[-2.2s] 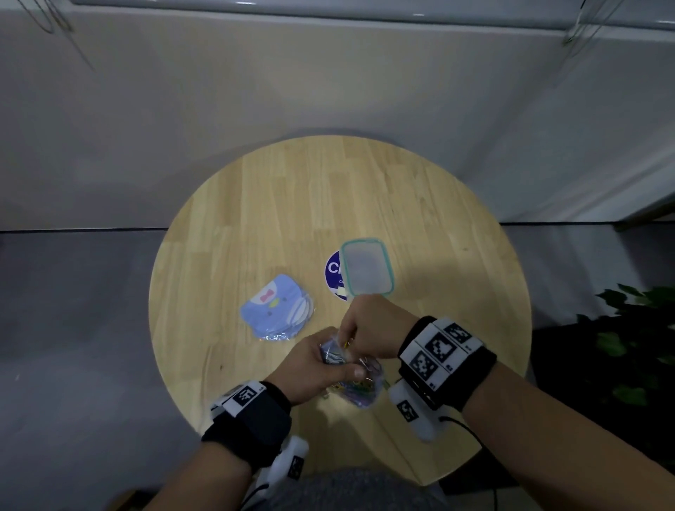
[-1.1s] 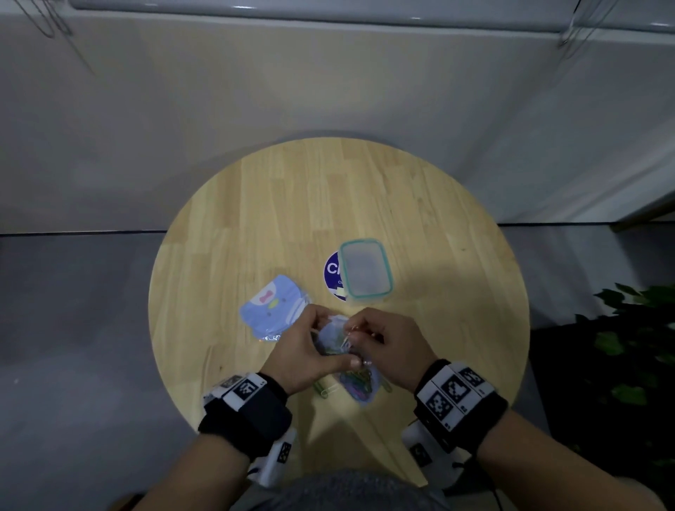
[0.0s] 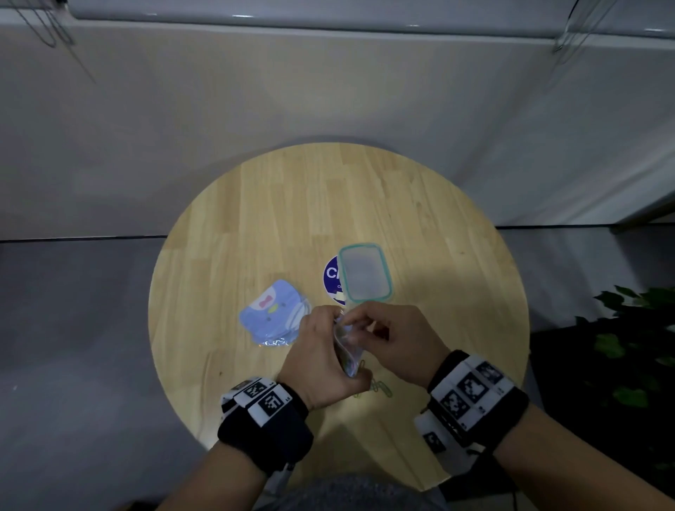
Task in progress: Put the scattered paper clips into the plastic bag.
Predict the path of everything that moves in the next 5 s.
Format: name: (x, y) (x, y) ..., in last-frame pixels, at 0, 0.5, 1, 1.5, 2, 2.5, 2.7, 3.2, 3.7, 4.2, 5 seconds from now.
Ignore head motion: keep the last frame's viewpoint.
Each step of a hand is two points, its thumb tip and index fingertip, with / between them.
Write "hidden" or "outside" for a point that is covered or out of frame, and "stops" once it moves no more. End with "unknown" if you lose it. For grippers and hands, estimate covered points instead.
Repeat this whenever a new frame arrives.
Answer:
clear zip bag of paper clips: (347, 348) (344, 344) (333, 337) (301, 352) (289, 362) (303, 367) (307, 364) (338, 346) (328, 327) (281, 337) (284, 346)
bunch of colored paper clips: (379, 387) (379, 387) (379, 387) (379, 387) (379, 387) (379, 387) (379, 387) (379, 387) (379, 387) (379, 387) (358, 343)
left hand: (366, 373)/(347, 321) (360, 373)/(342, 321) (350, 360)/(323, 315) (318, 376)/(290, 332) (310, 386)/(279, 342) (323, 393)/(294, 349) (328, 392)/(298, 344) (363, 367)/(328, 333) (358, 350)/(315, 306) (313, 362)/(267, 316) (320, 369)/(272, 325)
right hand: (353, 334)/(342, 328) (358, 353)/(354, 355) (341, 343)/(327, 349) (351, 389)/(385, 360) (358, 368)/(356, 354) (361, 375)/(365, 350) (372, 373)/(365, 359) (369, 318)/(374, 308) (378, 322)/(380, 311) (357, 356)/(362, 350) (351, 354)/(330, 332)

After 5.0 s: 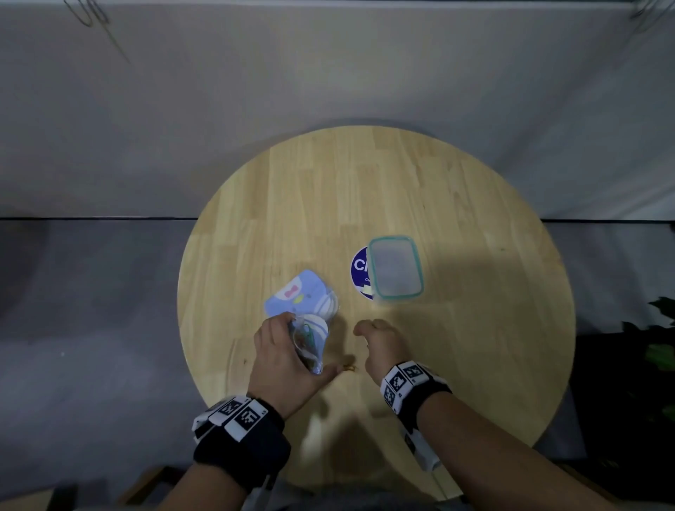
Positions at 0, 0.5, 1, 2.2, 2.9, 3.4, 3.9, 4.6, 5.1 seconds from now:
clear zip bag of paper clips: (309, 341) (338, 346) (371, 340) (369, 335) (361, 334) (336, 329) (309, 346) (316, 348) (315, 350)
bunch of colored paper clips: (376, 342) (384, 330) (398, 342) (370, 327) hidden hidden hidden hidden hidden
left hand: (346, 369)/(298, 318) (366, 374)/(329, 324) (383, 366)/(361, 320) (401, 360)/(356, 312) (383, 352)/(348, 305) (360, 352)/(322, 305) (336, 369)/(295, 324) (343, 370)/(302, 324) (344, 373)/(302, 327)
right hand: (378, 351)/(357, 327) (386, 345)/(383, 330) (409, 343)/(394, 335) (379, 315)/(376, 307) (368, 349)/(367, 323) (406, 326)/(401, 324) (390, 359)/(388, 351) (410, 378)/(403, 374) (388, 369)/(391, 366)

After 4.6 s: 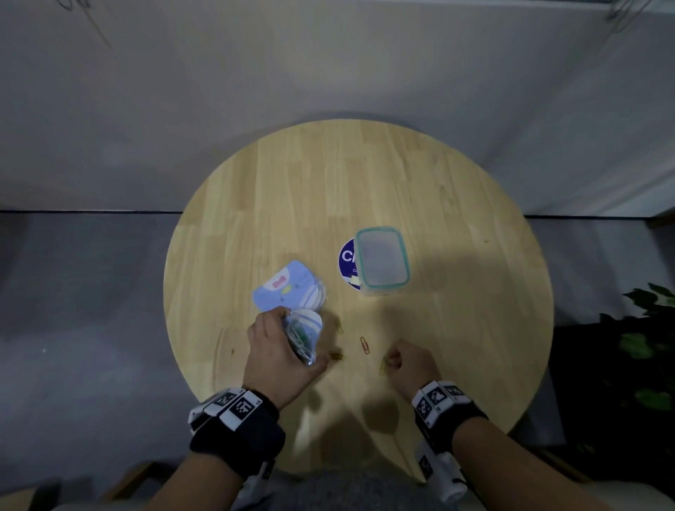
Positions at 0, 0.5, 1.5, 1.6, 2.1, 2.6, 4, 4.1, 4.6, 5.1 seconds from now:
clear zip bag of paper clips: (303, 335) (302, 338) (298, 338) (298, 339) (295, 342) (290, 348) (285, 352) (283, 351) (280, 349) (303, 338)
red paper clip: (365, 345) (365, 345) hidden hidden hidden hidden hidden hidden hidden (316, 306)
left hand: (329, 356)/(289, 313) (330, 359)/(290, 315) (327, 360)/(287, 317) (324, 360)/(286, 318) (322, 361)/(283, 320) (317, 367)/(277, 328) (310, 373)/(274, 332) (307, 372)/(273, 332) (301, 370)/(267, 329) (328, 357)/(294, 318)
right hand: (396, 365)/(389, 361) (374, 357)/(377, 354) (366, 340)/(364, 336) (362, 344)/(363, 332) (362, 352)/(355, 342) (343, 347)/(338, 345) (338, 325)/(336, 321) (337, 323)/(335, 323) (335, 335)/(331, 329) (317, 320)/(317, 313)

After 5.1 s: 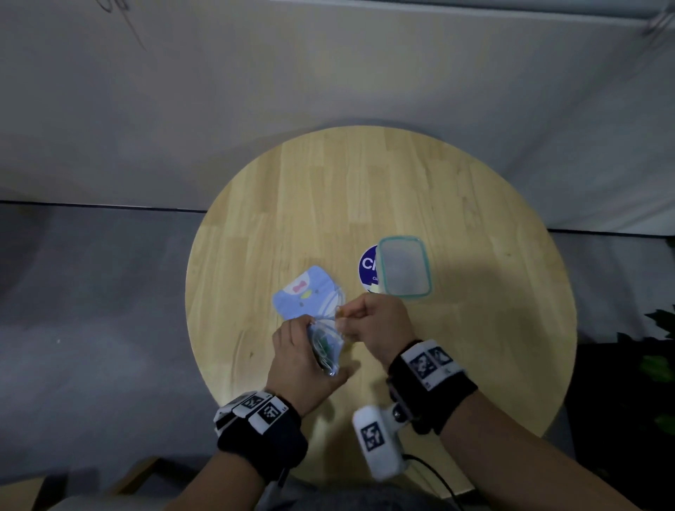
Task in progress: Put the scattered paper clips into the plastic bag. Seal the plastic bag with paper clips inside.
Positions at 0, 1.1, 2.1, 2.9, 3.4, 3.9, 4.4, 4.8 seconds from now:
clear zip bag of paper clips: (326, 345) (312, 358) (349, 339) (365, 321) (386, 328) (389, 327) (393, 330) (402, 332)
left hand: (350, 365)/(317, 324) (340, 381)/(301, 335) (377, 366)/(340, 312) (382, 351)/(356, 298) (387, 328)/(389, 310) (396, 350)/(401, 320) (398, 329)/(406, 306) (403, 322)/(408, 306)
right hand: (341, 328)/(342, 320) (360, 354)/(353, 343) (348, 311)/(344, 307) (385, 319)/(368, 310) (391, 336)/(379, 301) (388, 326)/(375, 307) (402, 324)/(386, 305) (402, 318)/(391, 313)

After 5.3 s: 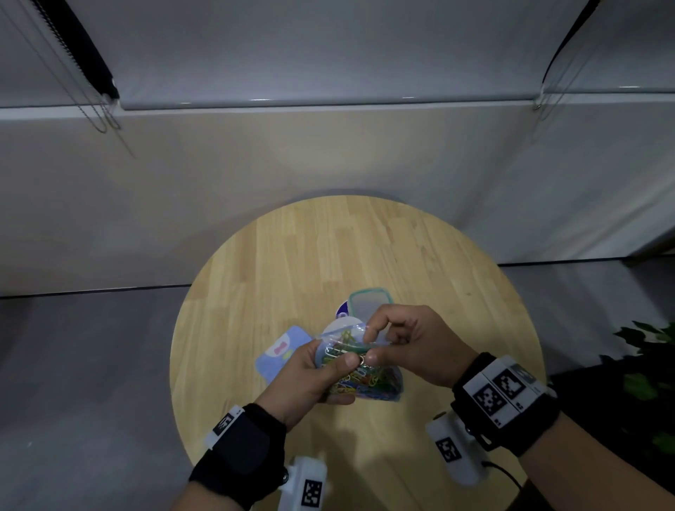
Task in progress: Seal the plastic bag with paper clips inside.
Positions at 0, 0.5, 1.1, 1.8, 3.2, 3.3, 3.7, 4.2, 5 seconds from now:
clear zip bag of paper clips: (359, 365) (362, 363) (372, 366) (370, 377) (376, 398) (377, 400) (380, 391) (376, 388) (369, 393)
left hand: (356, 356)/(361, 342) (355, 338)/(363, 338) (367, 344)/(372, 336) (362, 348)/(355, 360) (376, 363)/(370, 374) (375, 366)/(372, 374) (368, 362)/(364, 370) (370, 362)/(367, 370) (356, 379)/(346, 383)
right hand: (365, 357)/(368, 340) (367, 346)/(357, 352) (376, 354)/(393, 345) (386, 345)/(386, 350) (378, 367)/(383, 371) (380, 368)/(387, 373) (384, 364)/(391, 369) (369, 361)/(385, 369) (371, 385)/(386, 383)

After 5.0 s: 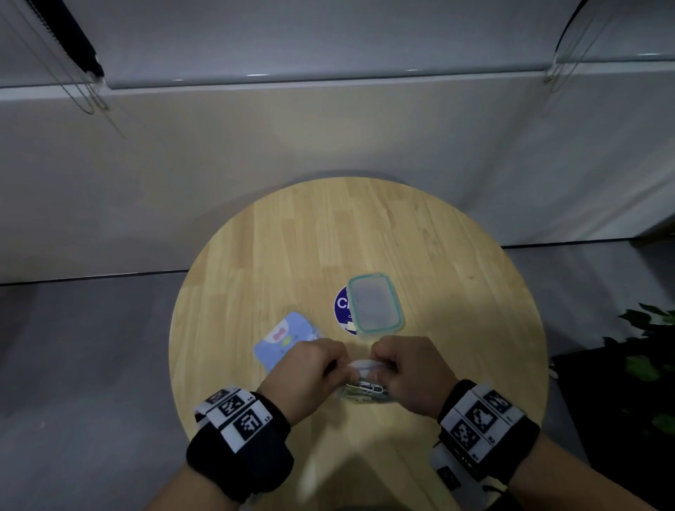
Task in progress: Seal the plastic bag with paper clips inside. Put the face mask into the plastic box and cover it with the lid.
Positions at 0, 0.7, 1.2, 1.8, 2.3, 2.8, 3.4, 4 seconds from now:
clear zip bag of paper clips: (366, 384) (369, 391) (407, 351) (438, 345) stops
clear lid with teal rim: (374, 303) (374, 303) (374, 303) (374, 342) (369, 386) (371, 388) (358, 385) (357, 371)
clear plastic box: (374, 307) (374, 307) (374, 307) (375, 345) (369, 389) (371, 391) (359, 389) (363, 376)
left hand: (353, 368)/(343, 371) (355, 373)/(350, 379) (380, 331)/(376, 337) (371, 362)/(374, 349) (357, 381)/(345, 381) (353, 381)/(346, 364) (339, 408)/(324, 408) (309, 345)/(304, 382)
right hand: (368, 374)/(384, 372) (369, 378)/(376, 382) (409, 350)/(418, 359) (438, 338)/(435, 338) (384, 379)/(389, 381) (380, 368)/(396, 369) (378, 363)/(379, 370) (390, 365)/(398, 365)

